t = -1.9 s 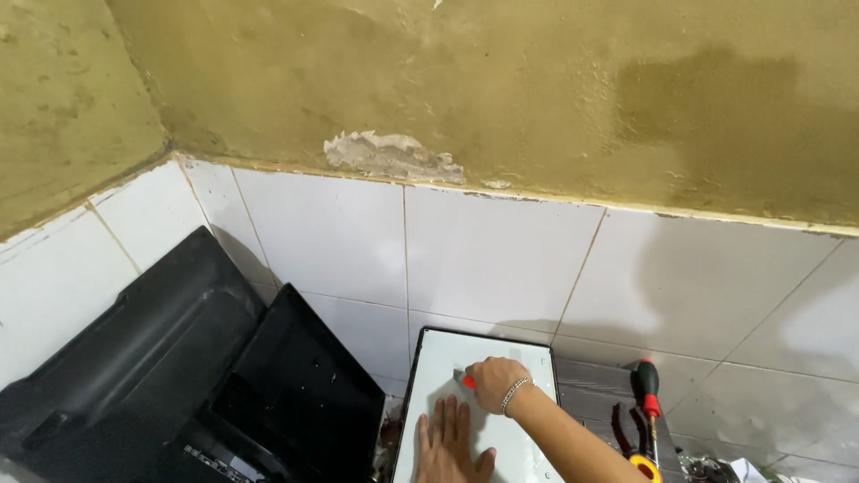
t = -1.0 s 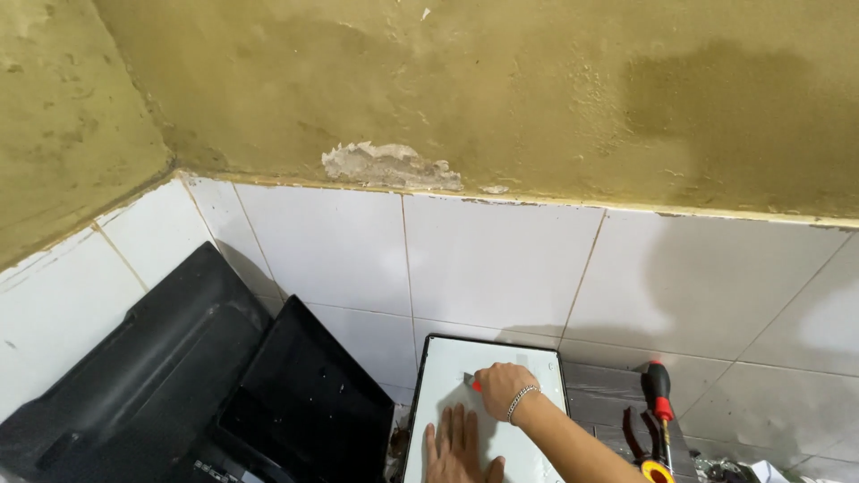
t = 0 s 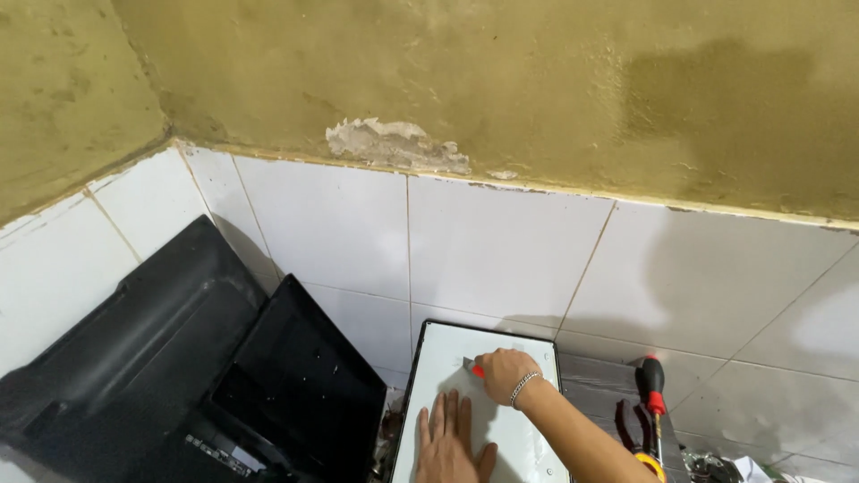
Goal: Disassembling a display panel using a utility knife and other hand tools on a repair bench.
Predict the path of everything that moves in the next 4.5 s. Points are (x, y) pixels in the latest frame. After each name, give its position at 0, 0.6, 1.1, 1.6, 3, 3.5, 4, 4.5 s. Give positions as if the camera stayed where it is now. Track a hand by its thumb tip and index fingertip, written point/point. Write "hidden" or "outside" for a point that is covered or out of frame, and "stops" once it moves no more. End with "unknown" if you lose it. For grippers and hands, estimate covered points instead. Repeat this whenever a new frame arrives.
red utility knife: (478, 370) (478, 373) (476, 376) (475, 385) (546, 406) stops
left hand: (492, 446)/(463, 397) (494, 445)/(463, 399) (492, 445)/(462, 398) (494, 448)/(463, 401) (506, 434)/(498, 389) (500, 404)/(486, 360) (444, 368)/(414, 335) (407, 473)/(364, 448)
right hand: (501, 376)/(489, 374) (504, 378)/(490, 377) (498, 379)/(486, 381) (498, 389)/(486, 384) (539, 409)/(545, 413) (540, 411)/(544, 412) (535, 407)/(540, 409) (534, 408)/(535, 412)

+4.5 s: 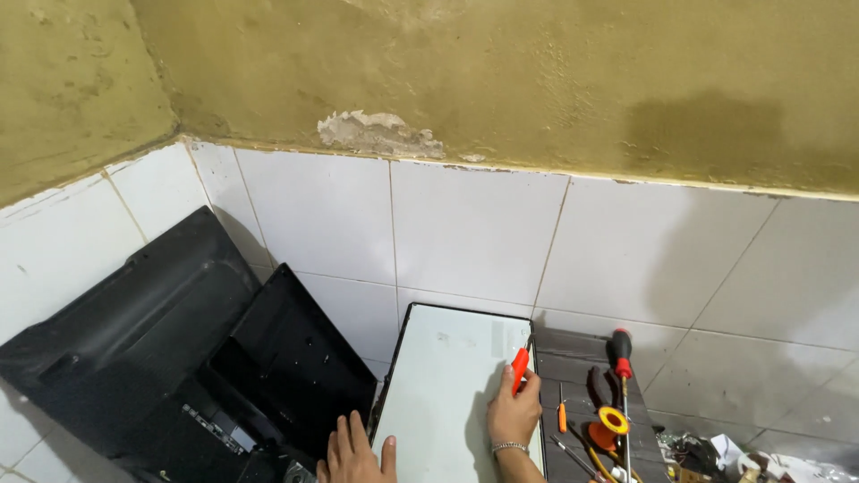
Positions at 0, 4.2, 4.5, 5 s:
red utility knife: (518, 370) (519, 382) (511, 394) (513, 399)
left hand: (395, 433)/(355, 412) outside/(401, 468) outside/(398, 453) (451, 409)/(411, 381)
right hand: (512, 367)/(514, 375) (517, 374)/(512, 388) (505, 381)/(505, 390) (510, 378)/(505, 383)

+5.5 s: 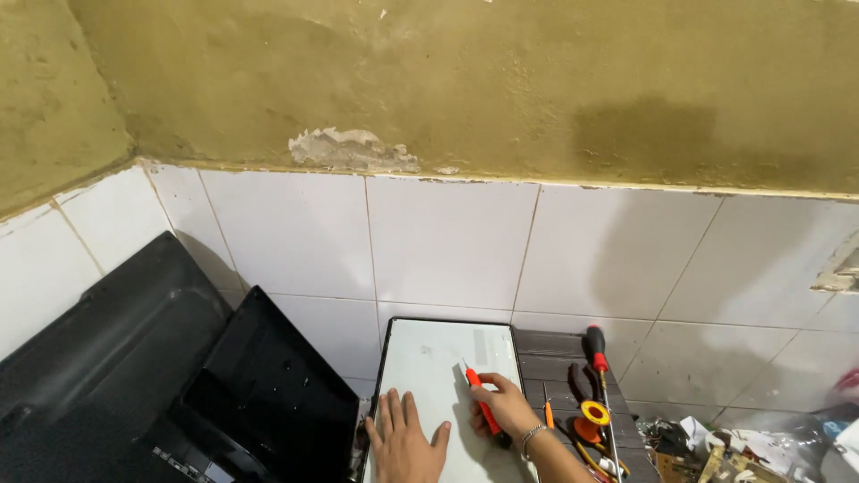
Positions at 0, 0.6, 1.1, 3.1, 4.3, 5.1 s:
red utility knife: (483, 402) (473, 365) (471, 361) (471, 364) (464, 353) (512, 395)
right hand: (471, 387)/(471, 383) (487, 367)/(485, 373) (486, 363)/(483, 368) (489, 365)/(482, 367) (481, 356)/(474, 359) (592, 374)/(586, 375)

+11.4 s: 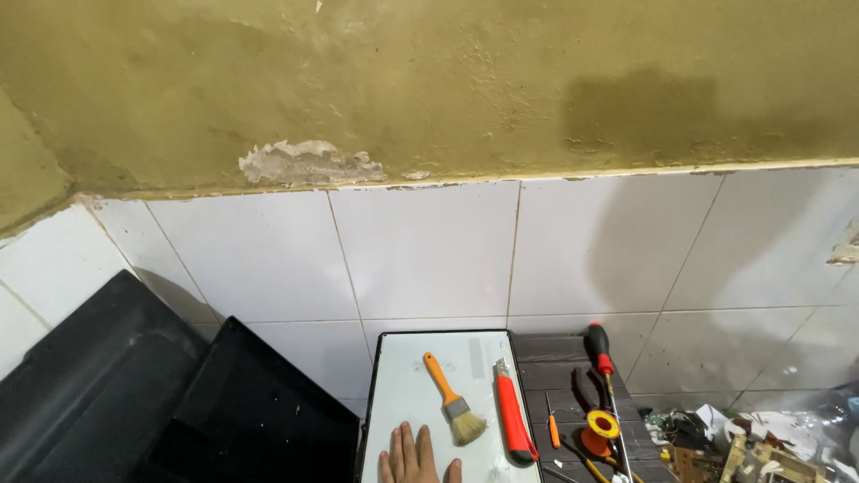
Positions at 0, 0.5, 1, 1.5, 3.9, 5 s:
red utility knife: (511, 412) (511, 412) (511, 412) (511, 412) (583, 445) (506, 318)
paintbrush with orange handle: (452, 400) (452, 400) (452, 400) (446, 400) (449, 450) hidden
left hand: (459, 460)/(423, 429) (458, 453)/(423, 427) (459, 447)/(423, 421) (459, 462)/(427, 425) (386, 427)/(356, 410) (497, 403)/(475, 386)

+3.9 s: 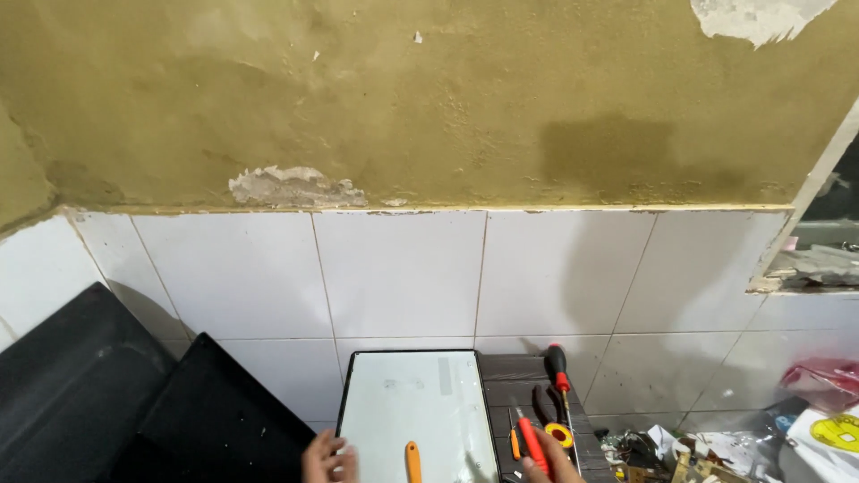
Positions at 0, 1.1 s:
red utility knife: (533, 445) (470, 334)
left hand: (352, 446)/(324, 430) (461, 423)/(441, 407)
right hand: (526, 460)/(528, 429) (486, 355)/(488, 353)

